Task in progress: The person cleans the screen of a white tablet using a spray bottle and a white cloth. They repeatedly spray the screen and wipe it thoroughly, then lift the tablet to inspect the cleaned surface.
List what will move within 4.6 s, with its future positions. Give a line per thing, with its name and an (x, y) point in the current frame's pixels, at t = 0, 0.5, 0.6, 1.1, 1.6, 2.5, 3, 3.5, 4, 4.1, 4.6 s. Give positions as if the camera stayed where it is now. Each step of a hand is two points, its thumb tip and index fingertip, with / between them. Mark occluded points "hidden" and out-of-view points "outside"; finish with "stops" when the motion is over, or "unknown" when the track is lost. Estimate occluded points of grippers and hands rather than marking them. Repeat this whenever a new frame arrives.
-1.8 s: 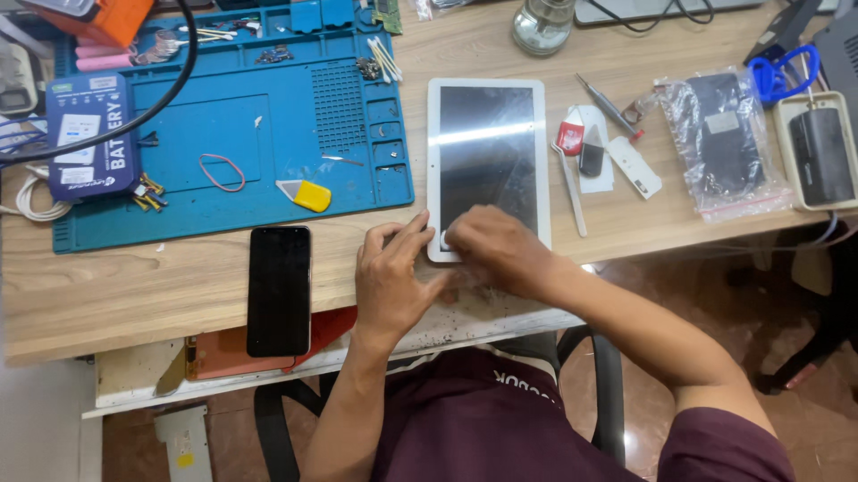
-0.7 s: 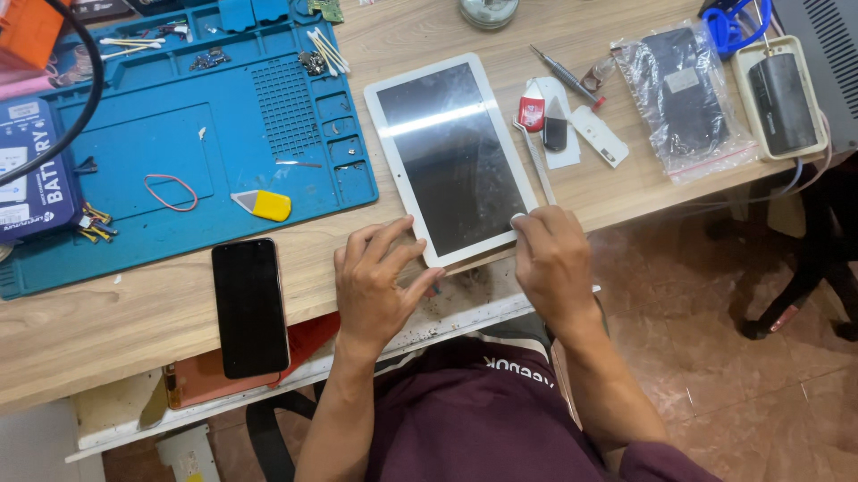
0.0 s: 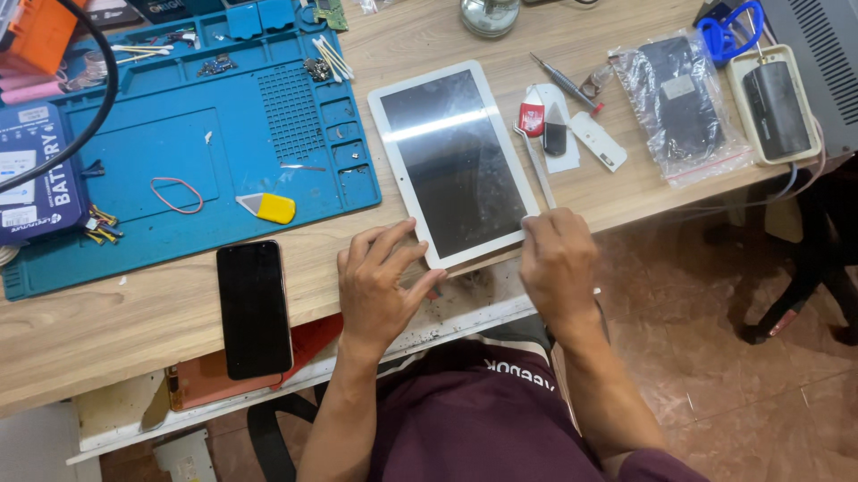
small white cloth wad: (526, 221) (447, 250) (505, 225) (546, 130) outside outside outside (483, 185) (490, 196) (473, 195) (460, 188)
right hand: (533, 228)/(526, 226) (451, 262)/(444, 260) (512, 235)/(502, 233) (558, 133)/(558, 112) outside outside outside (488, 193)/(482, 189) (498, 199)/(492, 201) (484, 198)/(477, 200) (475, 189)/(463, 196)

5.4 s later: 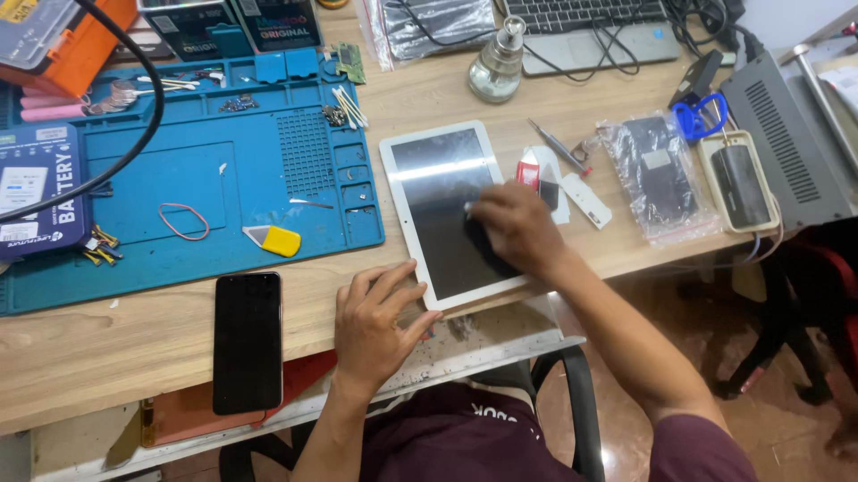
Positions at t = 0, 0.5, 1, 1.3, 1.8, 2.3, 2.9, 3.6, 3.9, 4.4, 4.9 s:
small white cloth wad: (469, 208) (471, 209) (453, 240) (460, 229) (463, 209) (457, 242) (458, 244) (444, 263) (437, 299) (462, 278) (479, 261)
left hand: (443, 312)/(424, 289) (443, 312)/(424, 291) (442, 313)/(423, 289) (442, 312)/(423, 289) (441, 312)/(422, 290) (441, 313)/(423, 290) (441, 315)/(424, 291) (439, 313)/(413, 270) (435, 315)/(409, 260) stops
right hand: (480, 210)/(472, 214) (481, 211)/(472, 216) (466, 243)/(456, 248) (473, 234)/(461, 237) (478, 208)/(468, 213) (470, 247)/(458, 249) (469, 246)/(461, 251) (453, 269)/(447, 273) (440, 308)/(444, 309) (467, 287)/(464, 287) (489, 261)/(485, 267)

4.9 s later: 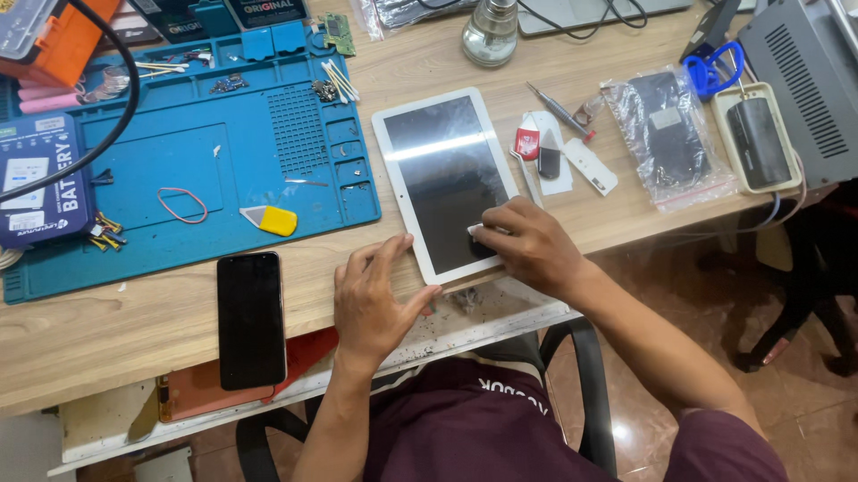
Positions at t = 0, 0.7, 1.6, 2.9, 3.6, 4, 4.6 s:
small white cloth wad: (475, 230) (483, 232) (493, 239) (433, 209) (447, 112) (410, 159) (387, 124)
left hand: (439, 288)/(402, 235) (440, 289)/(403, 237) (442, 286)/(406, 236) (444, 283)/(421, 249) (442, 277)/(412, 234) stops
right hand: (485, 230)/(481, 237) (493, 235)/(486, 241) (502, 244)/(493, 248) (453, 205)/(439, 214) (476, 109)/(449, 112) (427, 156)/(410, 163) (406, 123)/(388, 131)

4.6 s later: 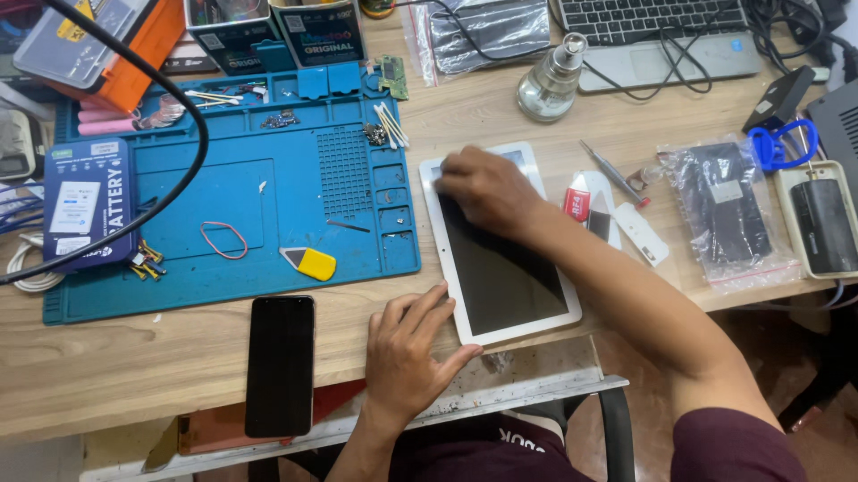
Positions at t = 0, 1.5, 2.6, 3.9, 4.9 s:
small white cloth wad: (437, 179) (425, 194) (424, 171) (424, 194) (425, 198)
right hand: (457, 180)/(438, 186) (447, 192)/(434, 199) (441, 167)/(431, 175) (444, 194)/(433, 201) (442, 195)/(432, 204)

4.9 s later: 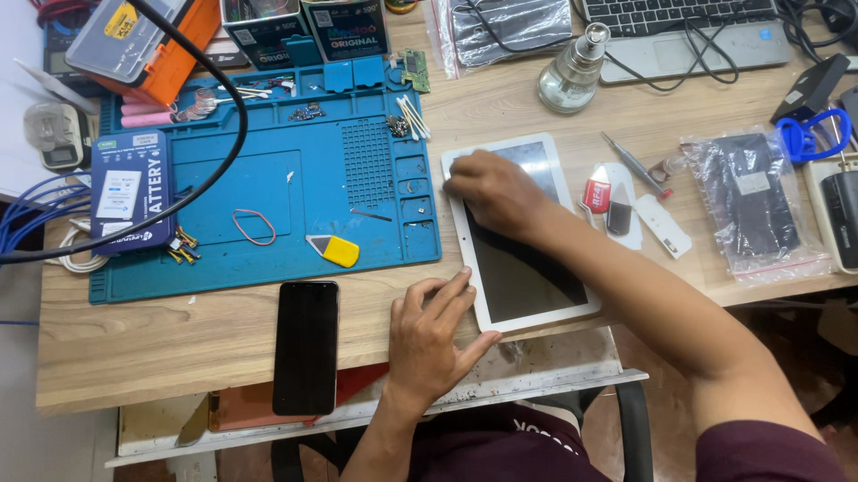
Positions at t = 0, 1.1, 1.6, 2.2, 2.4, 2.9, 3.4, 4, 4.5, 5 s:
small white cloth wad: (446, 186) (452, 213) (471, 262) (498, 326) (557, 303) (555, 306) (543, 296) (508, 303) (567, 301) (582, 290)
left hand: (498, 335)/(475, 292) (503, 333)/(459, 272) (503, 337)/(437, 263) (501, 350)/(480, 289) (492, 335)/(481, 290) (497, 332)/(483, 290) (504, 337)/(484, 288) (504, 339)/(484, 289) (507, 337)/(484, 289) (515, 339)/(481, 291)
right hand: (463, 184)/(453, 192) (463, 211)/(465, 222) (476, 259)/(476, 266) (496, 335)/(500, 336) (565, 312)/(557, 312) (567, 317)/(554, 312) (550, 307)/(541, 302) (515, 315)/(506, 312) (573, 308)/(565, 306) (592, 300)/(583, 297)

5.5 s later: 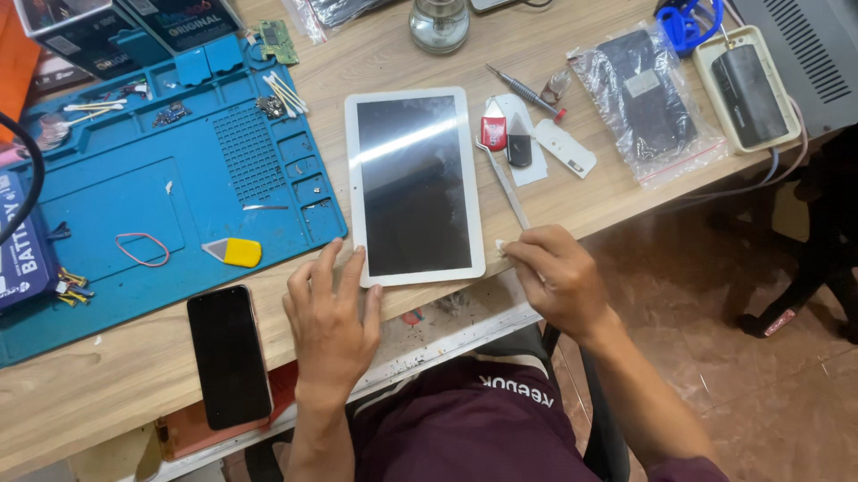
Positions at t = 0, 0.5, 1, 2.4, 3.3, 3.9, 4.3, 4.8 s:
small white cloth wad: (501, 246) (470, 236) (475, 230) (468, 251) (460, 241) (456, 234) (458, 220) (451, 214)
left hand: (376, 286)/(362, 253) (475, 307)/(456, 273) (475, 305)/(456, 273) (472, 305)/(455, 276) (474, 307)/(454, 273) (474, 307)/(445, 283) (475, 307)/(444, 284) (464, 303)/(446, 285)
right hand: (510, 249)/(503, 251) (483, 236)/(471, 241) (484, 226)/(475, 231) (478, 253)/(472, 257) (466, 251)/(464, 256) (462, 240)/(461, 247) (463, 223)/(462, 226) (459, 219)/(456, 219)

